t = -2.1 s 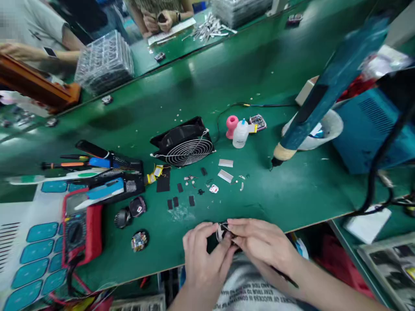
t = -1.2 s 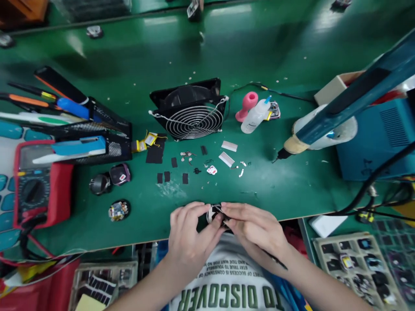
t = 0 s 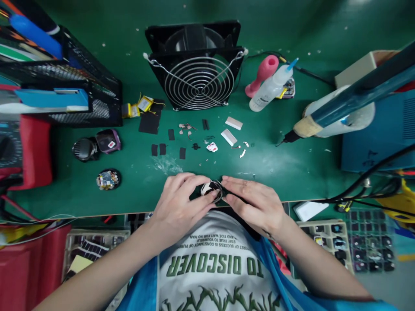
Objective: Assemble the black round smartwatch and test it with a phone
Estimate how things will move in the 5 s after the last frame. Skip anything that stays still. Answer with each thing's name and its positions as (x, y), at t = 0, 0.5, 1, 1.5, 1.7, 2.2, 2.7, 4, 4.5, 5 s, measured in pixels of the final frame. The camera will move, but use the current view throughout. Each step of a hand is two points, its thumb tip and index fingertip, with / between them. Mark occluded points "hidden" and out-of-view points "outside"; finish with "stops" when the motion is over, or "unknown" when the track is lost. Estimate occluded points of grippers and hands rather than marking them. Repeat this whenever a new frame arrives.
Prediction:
black tweezers: (246, 203) (250, 208) (247, 209) (243, 207) (246, 212) (241, 210) (242, 214) (243, 213) (242, 203) (244, 205)
right hand: (231, 198)/(227, 203) (233, 200)/(228, 205) (233, 200)/(225, 193) (231, 203)/(229, 210) (229, 206)/(228, 214) (229, 208)/(229, 216) (228, 211)/(229, 218) (228, 209)/(227, 216) (229, 201)/(224, 207) (231, 201)/(223, 201)

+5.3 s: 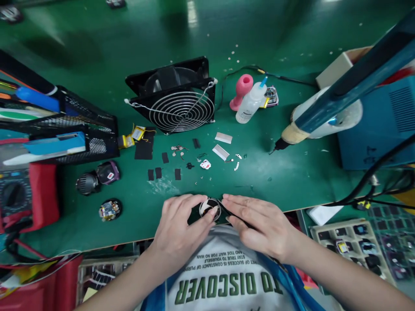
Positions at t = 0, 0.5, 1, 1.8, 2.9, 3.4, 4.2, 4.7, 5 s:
black tweezers: (246, 224) (242, 222) (235, 226) (247, 233) (246, 229) (246, 227) (241, 224) (242, 222) (244, 224)
right hand: (231, 218)/(223, 220) (227, 218)/(214, 208) (225, 225)/(222, 231) (230, 223)/(222, 224) (231, 224)/(226, 232) (232, 223)/(232, 236) (231, 223)/(226, 233) (230, 219)/(225, 231) (230, 221)/(227, 234)

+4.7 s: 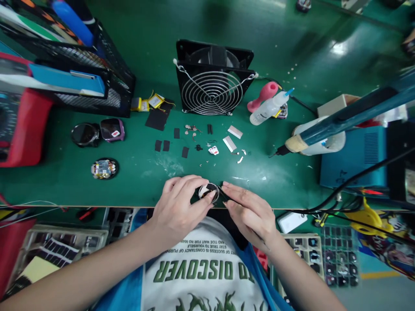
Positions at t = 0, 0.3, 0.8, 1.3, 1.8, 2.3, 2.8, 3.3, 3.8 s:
black tweezers: (239, 204) (240, 206) (235, 210) (235, 208) (248, 227) (237, 224) (234, 229) (241, 223) (241, 218)
left hand: (209, 198)/(212, 195) (208, 198)/(213, 195) (206, 198)/(212, 195) (207, 198)/(213, 195) (215, 204)/(211, 192) (208, 197)/(210, 195) (207, 197)/(210, 194) (210, 200)/(210, 194) (212, 199)/(210, 195)
right hand: (227, 201)/(222, 209) (227, 202)/(223, 212) (225, 207)/(222, 218) (223, 206)/(223, 215) (227, 209)/(228, 218) (220, 203)/(215, 210) (221, 200)/(215, 191) (223, 203)/(222, 217) (220, 203)/(222, 212)

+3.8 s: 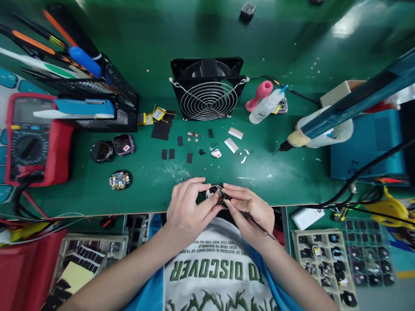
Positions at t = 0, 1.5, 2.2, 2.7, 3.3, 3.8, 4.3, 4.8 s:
black tweezers: (248, 217) (252, 217) (253, 216) (256, 212) (269, 222) (268, 236) (249, 228) (247, 225)
left hand: (219, 201)/(217, 197) (215, 199)/(219, 196) (216, 198)/(219, 196) (215, 198)/(218, 196) (222, 210)/(216, 193) (183, 228)/(176, 245) (216, 203)/(217, 188) (217, 203)/(216, 187)
right hand: (227, 204)/(229, 213) (231, 202)/(232, 210) (232, 202)/(235, 210) (234, 201)/(237, 211) (245, 218)/(254, 225) (244, 232)/(251, 234) (226, 221)/(228, 229) (226, 219)/(228, 226)

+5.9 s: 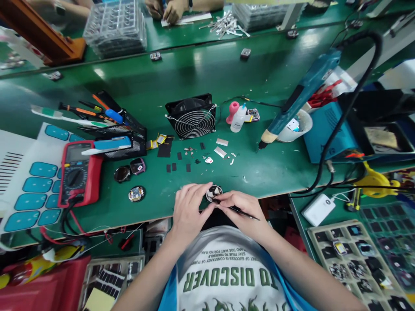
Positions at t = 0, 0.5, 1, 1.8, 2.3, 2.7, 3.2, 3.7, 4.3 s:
black tweezers: (237, 210) (238, 225) (260, 176) (255, 166) (264, 175) (241, 198) (242, 202) stops
left hand: (212, 198)/(212, 186) (204, 227)/(210, 232) (171, 234)/(164, 251) (208, 202)/(216, 188) (218, 203)/(219, 197) (218, 201)/(218, 197) stops
right hand: (220, 207)/(219, 212) (215, 234)/(223, 232) (251, 179)/(248, 194) (255, 170)/(261, 174) (248, 182)/(249, 179) (224, 196)/(219, 197) (224, 198)/(217, 198) stops

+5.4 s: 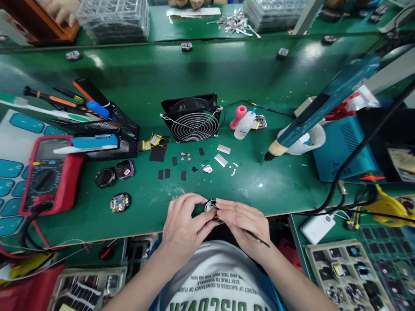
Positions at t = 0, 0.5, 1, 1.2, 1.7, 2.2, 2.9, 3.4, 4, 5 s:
open round smartwatch case: (213, 210) (213, 210) (214, 209) (215, 210) (217, 211) (217, 210) (217, 212) (172, 213) (154, 222) (154, 222)
black tweezers: (244, 230) (245, 229) (247, 228) (260, 197) (264, 181) (242, 220) (264, 208) (258, 196) stops
black round watch back with circuit board: (121, 203) (121, 203) (121, 203) (121, 203) (121, 203) (121, 203) (121, 203) (121, 203) (115, 210) (191, 248)
left hand: (215, 217)/(214, 214) (215, 218)/(214, 213) (215, 218)/(215, 213) (217, 223)/(207, 208) (210, 221)/(215, 210) (221, 220)/(220, 214) (217, 218)/(220, 213) (175, 220)/(169, 223) (112, 221)/(111, 207) (182, 252)/(200, 232)
right hand: (223, 221)/(214, 217) (224, 220)/(215, 217) (226, 218)/(218, 217) (246, 195)/(243, 196) (261, 191)/(256, 198) (234, 220)/(226, 222) (250, 204)/(242, 205) (249, 209)/(245, 223) (204, 220)/(208, 220) (220, 275)/(215, 255)

